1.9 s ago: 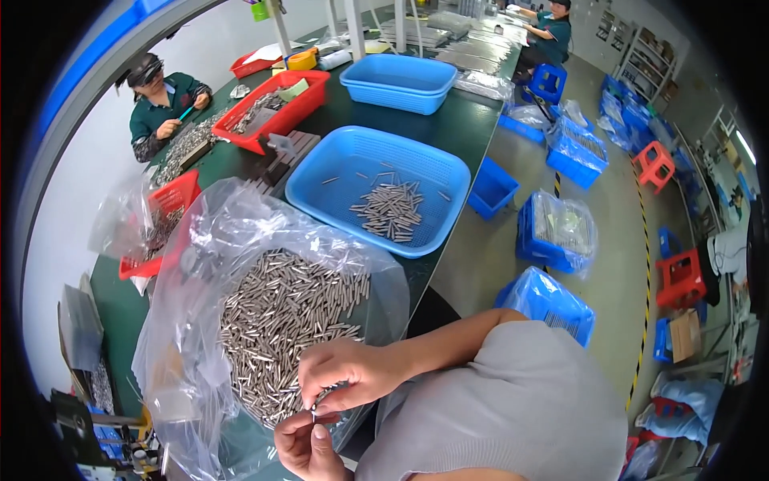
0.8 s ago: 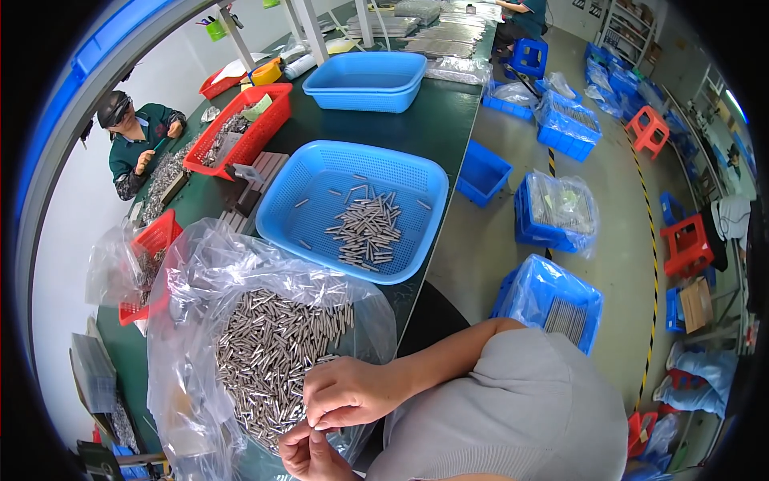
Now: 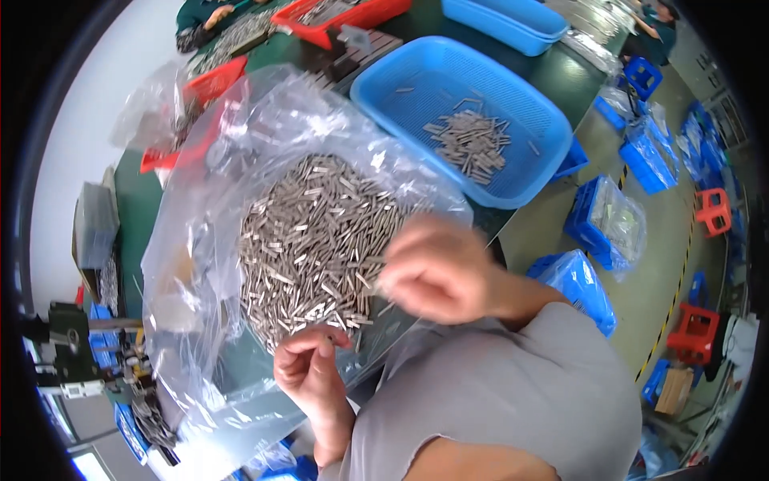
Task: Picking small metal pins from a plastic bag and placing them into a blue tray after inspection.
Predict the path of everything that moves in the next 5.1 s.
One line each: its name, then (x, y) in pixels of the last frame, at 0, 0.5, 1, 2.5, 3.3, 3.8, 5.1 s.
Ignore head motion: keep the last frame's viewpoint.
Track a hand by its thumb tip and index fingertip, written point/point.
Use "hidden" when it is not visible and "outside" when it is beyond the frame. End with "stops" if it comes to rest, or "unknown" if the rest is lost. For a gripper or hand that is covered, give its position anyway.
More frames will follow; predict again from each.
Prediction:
small metal ring gauge: (329, 339) (315, 324) (326, 321) (347, 313) (332, 311) (339, 314) (340, 316)
small metal pin: hidden hidden (362, 253) (349, 312) hidden hidden hidden
small metal pin: hidden hidden hidden hidden hidden (369, 259) (349, 304)
left hand: (327, 341)/(322, 338) (311, 329)/(304, 321) (321, 325)/(321, 315) (342, 319)/(342, 307) (327, 318)/(324, 311) (332, 318)/(333, 311) (334, 323)/(334, 318)
right hand: (399, 276)/(399, 273) (393, 253)/(382, 247) (376, 255)/(375, 251) (356, 310)/(352, 305) (393, 268)/(383, 261) (372, 264)/(359, 255) (360, 293)/(358, 285)

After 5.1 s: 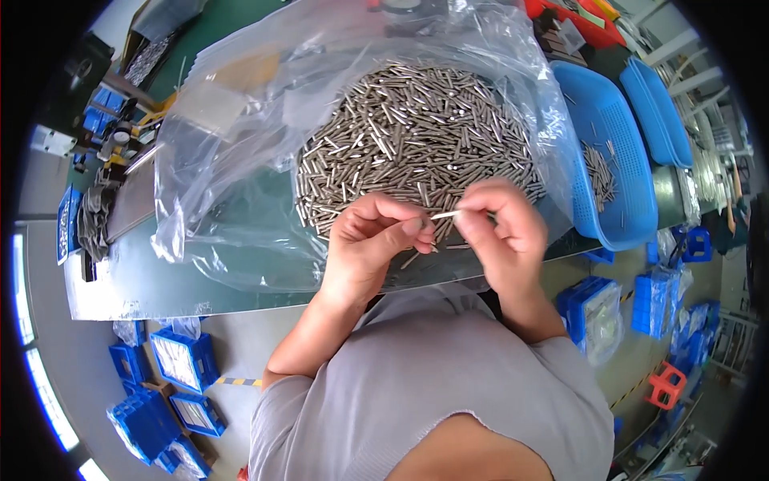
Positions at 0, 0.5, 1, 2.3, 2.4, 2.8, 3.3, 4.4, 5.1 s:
small metal pin: hidden hidden hidden hidden hidden hidden hidden (437, 234) (463, 217)
right hand: (464, 213)/(473, 204) (486, 209)/(490, 195) (478, 195)/(484, 190) (588, 178)/(597, 172) (518, 202)/(523, 188) (475, 199)/(478, 190) (463, 201)/(468, 187) (445, 232)/(449, 223) (489, 212)/(498, 207)

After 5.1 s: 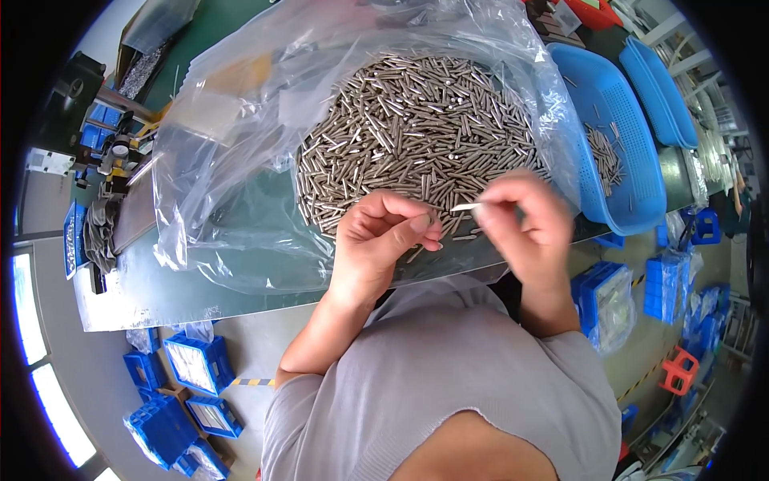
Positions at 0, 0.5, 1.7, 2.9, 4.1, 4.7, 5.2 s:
small metal pin: hidden hidden (439, 222) (444, 219) (602, 162) hidden hidden
right hand: (492, 200)/(501, 195) (473, 197)/(474, 184) (452, 221)/(455, 216) (454, 222)/(458, 217) (606, 172)/(615, 170) (455, 198)/(457, 189) (460, 206)/(461, 201)

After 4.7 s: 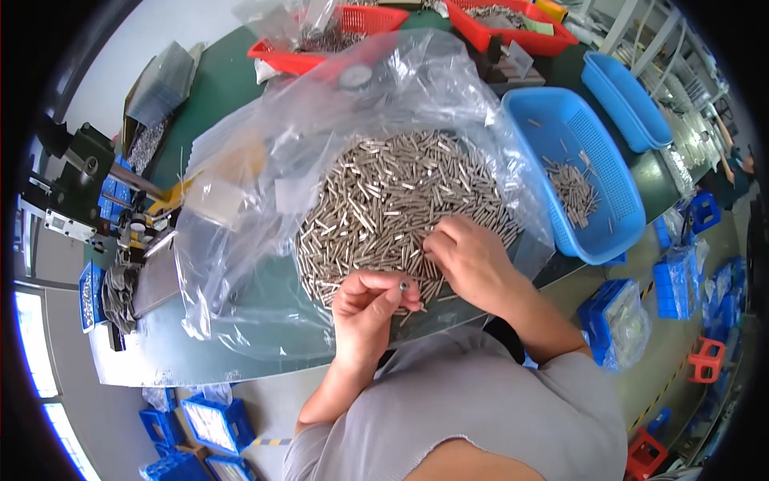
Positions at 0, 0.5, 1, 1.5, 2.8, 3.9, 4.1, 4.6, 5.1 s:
small metal ring gauge: (404, 286) (410, 279) (414, 283) (382, 268) (405, 279) (398, 282) (364, 268) stops
left hand: (394, 291)/(398, 283) (401, 277)/(404, 272) (405, 287)/(408, 279) (375, 276)/(376, 268) (396, 282)/(399, 276) (390, 288)/(391, 284) (359, 277)/(357, 270) (353, 283)/(349, 272) (354, 280)/(349, 269)
right hand: (436, 255)/(436, 247) (432, 265)/(433, 261) (426, 279)/(429, 274) (545, 193)/(553, 181) (425, 265)/(422, 260) (576, 193)/(589, 177) (441, 284)/(436, 272) (438, 239)/(432, 239) (402, 297)/(404, 290)

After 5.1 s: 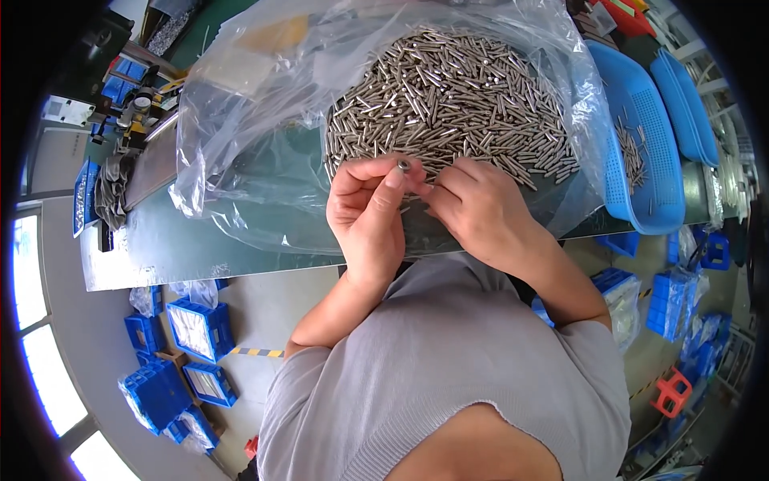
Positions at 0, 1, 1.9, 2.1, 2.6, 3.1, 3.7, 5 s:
small metal ring gauge: (404, 165) (457, 187) (444, 186) (443, 188) (452, 192) (457, 193) (451, 166) (458, 199)
small metal pin: hidden hidden hidden hidden (490, 166) (466, 190) (458, 165) (464, 202)
left hand: (393, 175)/(390, 161) (446, 187)/(451, 181) (434, 190)/(437, 184) (434, 192)/(434, 185) (445, 196)/(446, 189) (447, 196)/(450, 188) (437, 171)/(444, 164) (447, 200)/(447, 191)
right hand: (437, 211)/(442, 204) (479, 191)/(473, 177) (484, 171)/(485, 157) (475, 173)/(477, 160) (500, 167)/(505, 162) (479, 187)/(481, 181) (476, 179)/(478, 167) (468, 210)/(478, 197)

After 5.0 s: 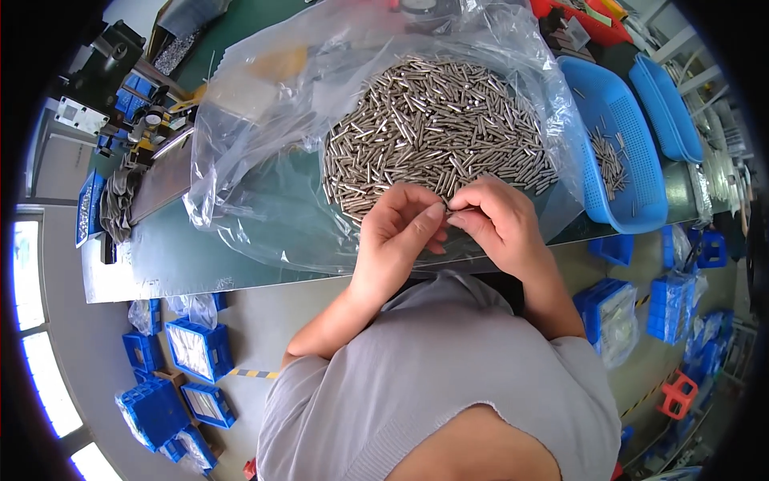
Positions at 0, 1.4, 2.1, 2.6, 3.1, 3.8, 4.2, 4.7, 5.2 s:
small metal ring gauge: (445, 208) (467, 202) (444, 178) (441, 185) (461, 199) (461, 200) (463, 199) (456, 193) (446, 187)
small metal pin: (449, 210) (474, 201) hidden hidden hidden hidden hidden hidden hidden
left hand: (434, 209)/(434, 201) (459, 200)/(466, 193) (432, 178)/(434, 171) (430, 184)/(434, 178) (453, 195)/(458, 193) (450, 194)/(454, 194) (453, 197)/(458, 194) (445, 192)/(448, 187) (434, 185)/(440, 181)
right hand: (454, 217)/(462, 204) (476, 203)/(483, 196) (611, 150)/(618, 141) (476, 189)/(475, 178) (481, 192)/(491, 186) (473, 201)/(478, 195) (475, 200)/(482, 192) (604, 153)/(613, 143) (477, 192)/(482, 184)

